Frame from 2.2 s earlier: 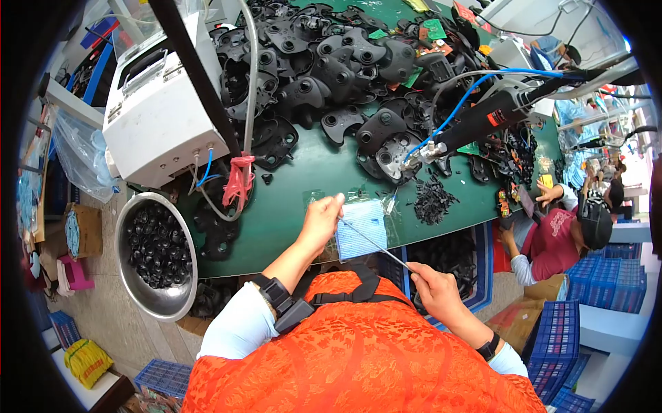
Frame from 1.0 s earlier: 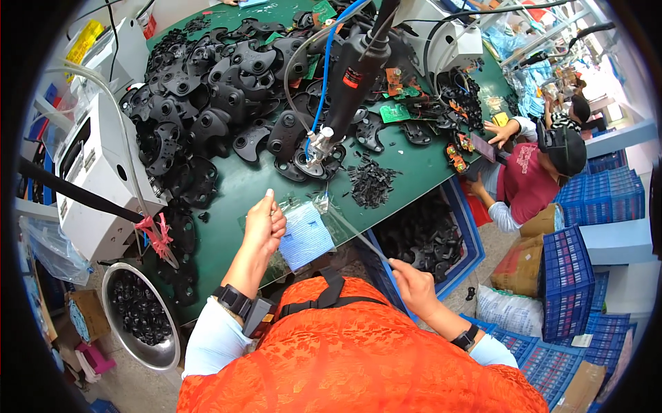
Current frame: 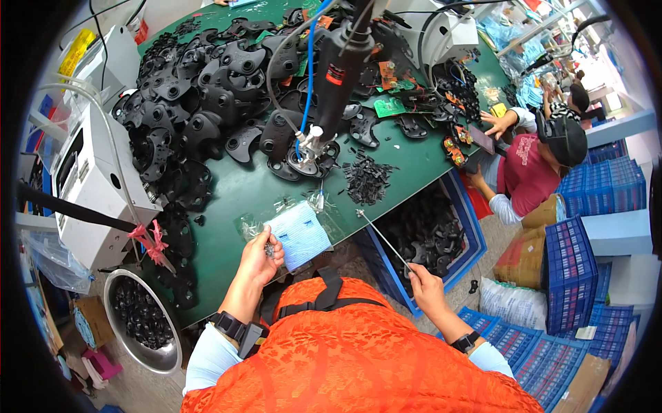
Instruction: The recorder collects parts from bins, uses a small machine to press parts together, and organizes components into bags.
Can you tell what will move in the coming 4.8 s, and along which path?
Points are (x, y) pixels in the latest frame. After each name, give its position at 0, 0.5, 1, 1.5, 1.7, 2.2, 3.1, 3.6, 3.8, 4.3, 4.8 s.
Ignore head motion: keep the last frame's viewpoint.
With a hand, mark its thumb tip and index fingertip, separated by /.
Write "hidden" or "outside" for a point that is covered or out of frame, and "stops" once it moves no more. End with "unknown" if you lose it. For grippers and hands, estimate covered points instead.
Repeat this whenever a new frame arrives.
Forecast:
thin metal pickup rod: (386, 241) (406, 231) (332, 254) (331, 249) (312, 256) (300, 220) (297, 242) (253, 245) (240, 248) hidden hidden
handful of small silver screws: (269, 249) (264, 254) (245, 270) (252, 269) (263, 246) hidden hidden (218, 295) (198, 308) (128, 311) hidden
left hand: (267, 225)/(273, 240) (259, 230)/(266, 245) (242, 250)/(251, 249) (243, 247)/(259, 252) (248, 221)/(271, 234) (239, 167)/(254, 185) (237, 217)/(245, 234) (197, 278)/(213, 283) (176, 296)/(192, 289) (113, 295)/(121, 302) (46, 203)/(55, 211)
right hand: (414, 275)/(413, 265) (427, 267)/(426, 259) (382, 274)/(376, 265) (378, 268)/(372, 261) (368, 271)/(361, 268) (350, 252)/(346, 242) (346, 251)/(349, 251) (293, 244)/(296, 240) (275, 243)/(279, 238) (193, 184)/(186, 180) (85, 165)/(74, 147)

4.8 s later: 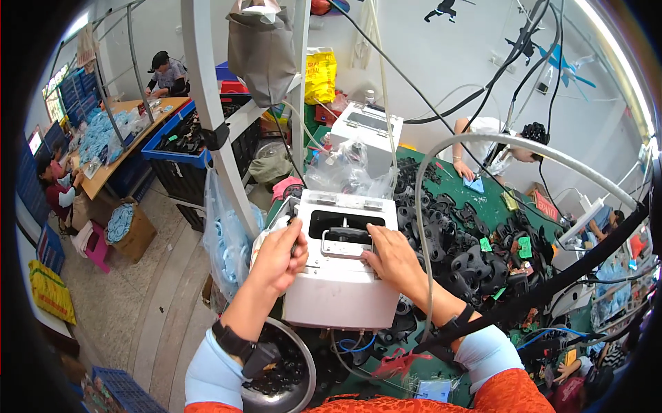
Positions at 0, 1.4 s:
left hand: (295, 220)/(301, 241) (338, 214)/(345, 212)
right hand: (370, 255)/(374, 229) (369, 291)/(362, 277)

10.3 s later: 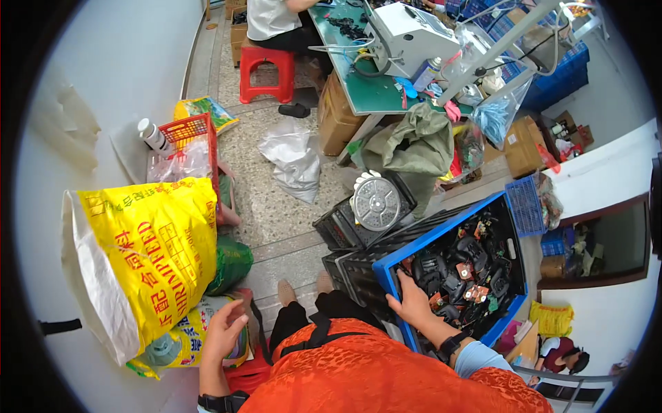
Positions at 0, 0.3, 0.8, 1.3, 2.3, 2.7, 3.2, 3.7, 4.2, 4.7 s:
black tiered rack with round steel steamer plate: (367, 210) (367, 210) (367, 210) (367, 210) (360, 208) (328, 208) (287, 157) (245, 55) (222, 28) (209, 27)
left hand: (246, 319)/(242, 303) (238, 309)/(234, 296) (267, 307)/(261, 296) (254, 282)/(250, 271) (260, 317)/(255, 309) (303, 240)/(297, 236) (257, 209)/(259, 206) (239, 106)/(245, 105) (246, 60)/(253, 54) (237, 51)/(247, 46)
right hand: (391, 297)/(403, 270) (398, 289)/(405, 267) (430, 239)/(437, 221) (425, 227)/(432, 201) (398, 195)/(408, 190) (374, 200)/(378, 194) (327, 117)/(329, 113) (270, 17)/(269, 16) outside outside

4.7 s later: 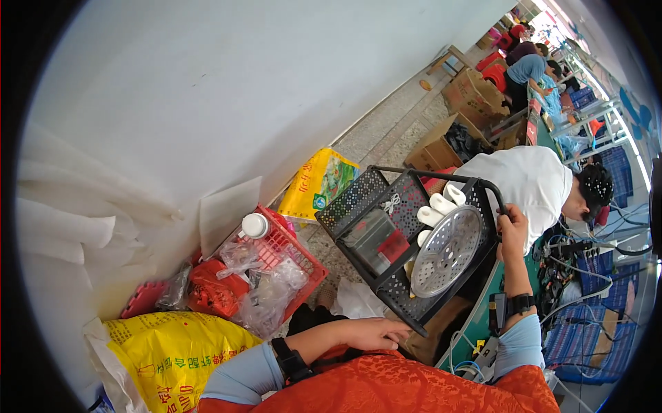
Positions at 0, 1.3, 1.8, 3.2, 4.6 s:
black tiered rack with round steel steamer plate: (419, 244) (429, 160) (432, 142) (352, 147) (351, 141)
left hand: (397, 346)/(413, 334) (429, 221)/(431, 212) (437, 190)/(439, 185) (349, 159)/(347, 161) (349, 290)/(344, 288)
right hand: (501, 215)/(498, 211) (477, 127)/(474, 125) (475, 111)/(471, 108) (382, 117)/(381, 115) (373, 181)/(368, 180)

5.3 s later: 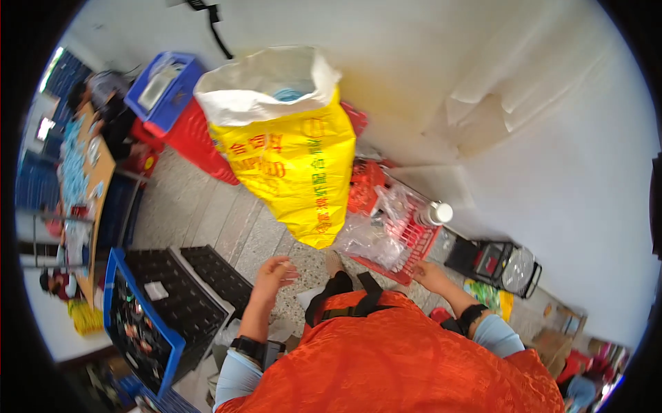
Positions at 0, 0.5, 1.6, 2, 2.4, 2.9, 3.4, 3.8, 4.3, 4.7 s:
left hand: (288, 265)/(291, 261) (287, 259)/(290, 254) (255, 247)/(260, 247) (288, 249)/(296, 247) (340, 248)/(358, 244) (353, 247)/(355, 244) (324, 258)/(328, 253) (326, 248)/(330, 240) (343, 255)/(352, 246) (346, 252)/(353, 236)
right hand: (413, 276)/(413, 267) (418, 277)/(420, 272) (278, 300)/(282, 301) (267, 283)/(270, 285) (295, 277)/(298, 277) (336, 266)/(338, 268) (366, 263)/(365, 264) (349, 250)/(353, 251) (353, 256)/(358, 256) (370, 257)/(371, 258)

